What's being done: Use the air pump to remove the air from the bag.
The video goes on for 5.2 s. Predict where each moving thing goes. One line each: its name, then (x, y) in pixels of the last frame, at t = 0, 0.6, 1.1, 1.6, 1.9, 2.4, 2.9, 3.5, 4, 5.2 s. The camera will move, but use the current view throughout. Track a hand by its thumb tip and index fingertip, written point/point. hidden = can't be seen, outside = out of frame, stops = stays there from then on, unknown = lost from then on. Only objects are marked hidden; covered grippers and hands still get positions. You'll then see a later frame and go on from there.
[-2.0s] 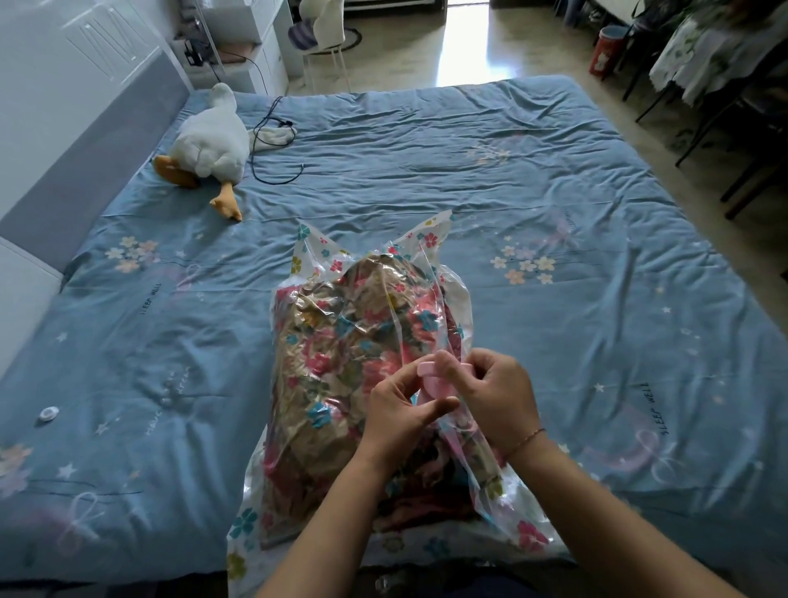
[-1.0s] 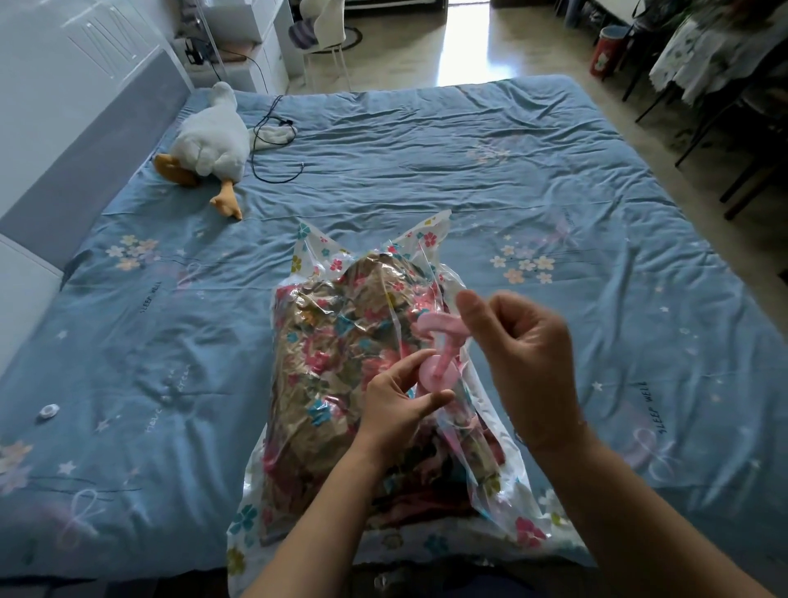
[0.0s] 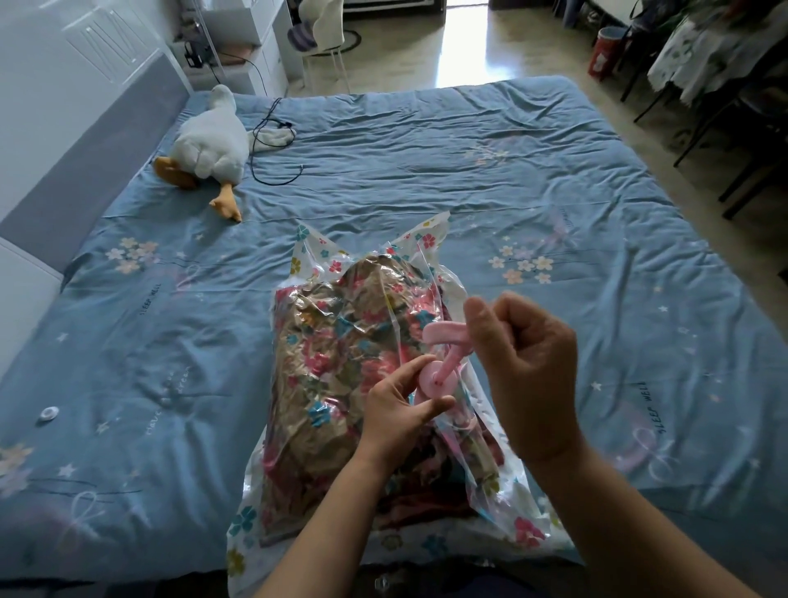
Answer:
pink hand air pump: (441, 375) (438, 391) (441, 387) (441, 379) (441, 391) (441, 392) (441, 382) (442, 376) stops
right hand: (467, 301)/(490, 356) (433, 353)/(467, 393) (440, 349)/(473, 390) (446, 328)/(479, 377) (441, 356)/(470, 394) (439, 358)/(470, 396) (441, 343)/(471, 388) (472, 302)/(487, 353) (470, 325)/(499, 371) (458, 305)/(497, 356)

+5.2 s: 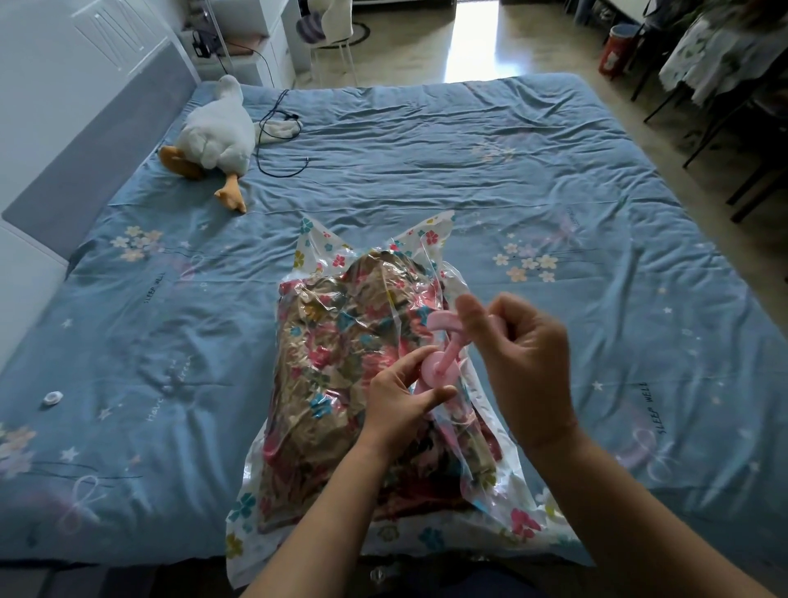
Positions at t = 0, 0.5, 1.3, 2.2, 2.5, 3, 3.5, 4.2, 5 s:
pink hand air pump: (441, 366) (443, 364) (439, 367) (441, 371) (438, 390) (437, 385) (437, 379) (439, 374) (439, 372)
right hand: (462, 296)/(499, 349) (478, 284)/(495, 338) (450, 302)/(481, 353) (453, 316)/(480, 363) (440, 356)/(462, 390) (431, 357)/(458, 387) (437, 343)/(469, 381) (446, 330)/(469, 364) (469, 296)/(495, 347)

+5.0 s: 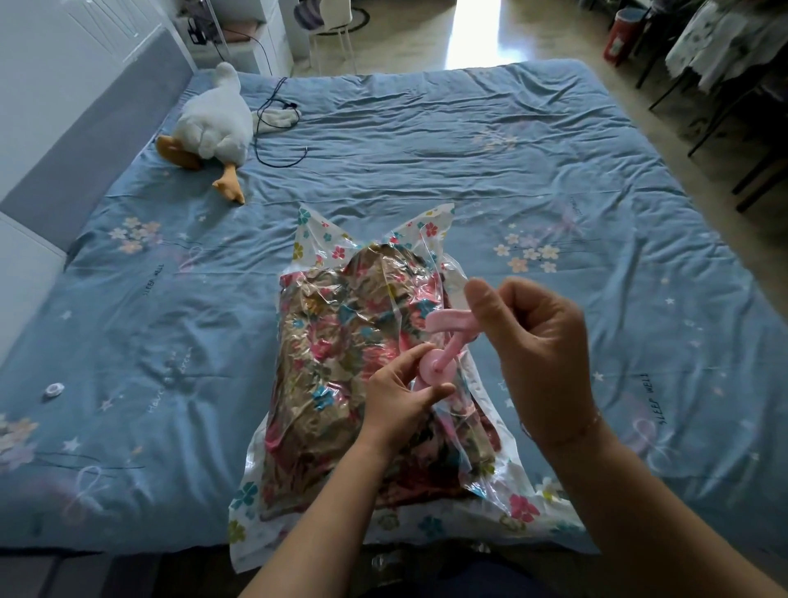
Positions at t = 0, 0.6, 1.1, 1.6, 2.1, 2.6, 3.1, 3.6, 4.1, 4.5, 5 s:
pink hand air pump: (438, 364) (439, 366) (454, 410) (448, 432) (409, 402) (223, 388) (92, 371) (110, 357) (110, 365) stops
small white valve cap: (54, 390) (54, 390) (54, 390) (54, 390) (54, 390) (54, 390) (54, 390) (54, 390) (74, 392) (97, 404) (103, 384)
left hand: (455, 385)/(427, 346) (461, 388)/(436, 349) (441, 396)/(432, 386) (463, 411)/(458, 443) (405, 386)/(411, 391) (211, 385)/(216, 383) (91, 383)/(90, 379) (63, 387)/(45, 385) (75, 397)/(70, 392) (100, 404)/(93, 400) (118, 390)/(107, 379)
right hand: (468, 285)/(495, 338) (448, 316)/(474, 357) (452, 398)/(428, 424) (447, 460)/(457, 462) (426, 441)/(425, 439) (237, 428)/(241, 425) (91, 401)/(86, 403) (115, 371)/(125, 377) (130, 368)/(129, 377) (136, 379)/(132, 391) (102, 373)/(94, 385)

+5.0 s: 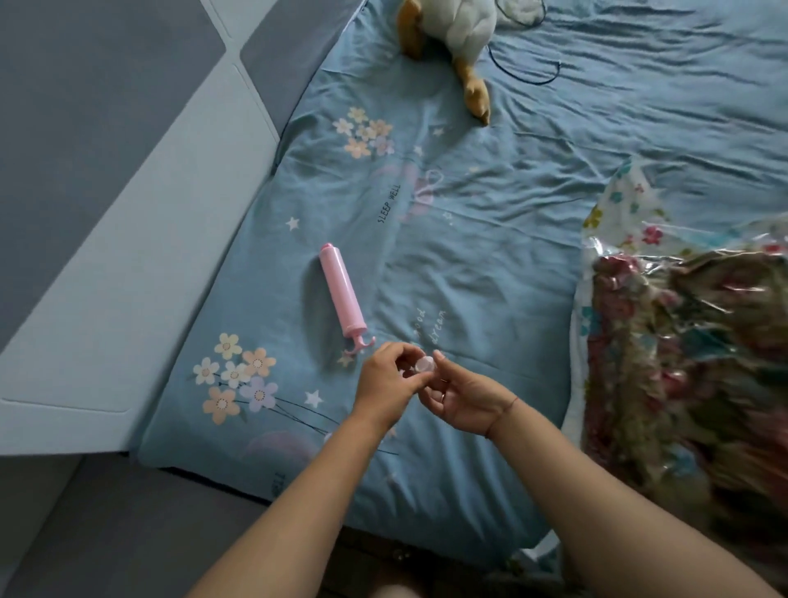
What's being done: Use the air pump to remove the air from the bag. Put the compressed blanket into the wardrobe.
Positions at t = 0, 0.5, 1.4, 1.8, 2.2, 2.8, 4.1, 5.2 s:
small white valve cap: (425, 365) outside outside outside outside outside outside hidden
left hand: (433, 376)/(424, 358) outside/(768, 466) outside outside outside outside outside unknown
right hand: (430, 352)/(413, 363) (776, 483)/(779, 478) outside outside outside outside outside unknown

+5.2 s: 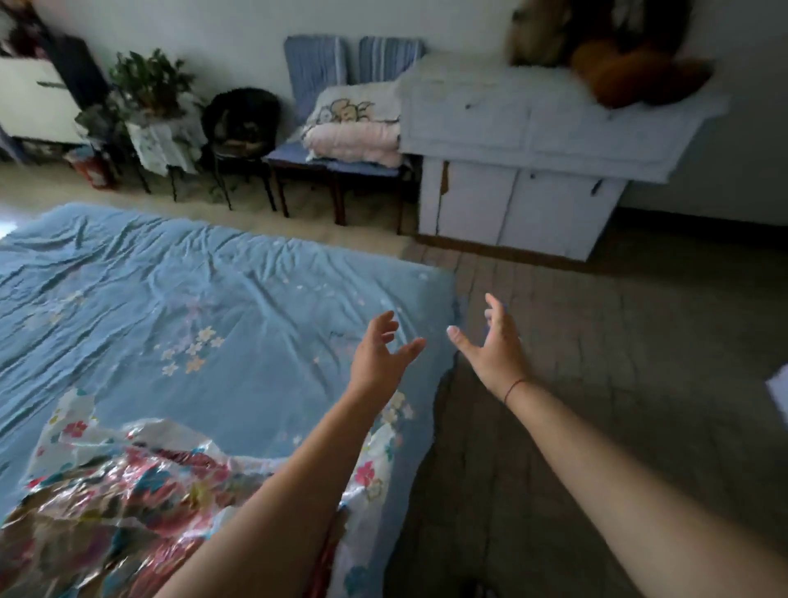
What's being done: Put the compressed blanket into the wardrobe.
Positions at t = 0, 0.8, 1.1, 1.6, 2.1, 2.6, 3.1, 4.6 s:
left hand: (424, 340)/(394, 314) outside outside outside outside outside outside outside
right hand: (448, 326)/(488, 292) outside outside outside outside outside outside outside

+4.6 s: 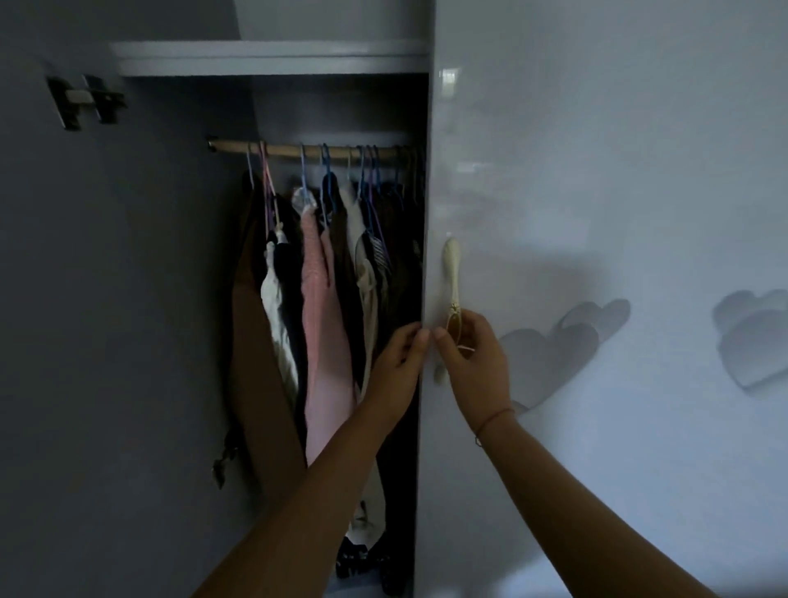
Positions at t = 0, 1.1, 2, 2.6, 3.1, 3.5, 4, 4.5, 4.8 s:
white wardrobe door with heart pattern: (560, 308) outside outside hidden hidden hidden hidden hidden hidden
left hand: (433, 325)/(431, 324) outside unknown
right hand: (437, 329)/(445, 314) outside unknown

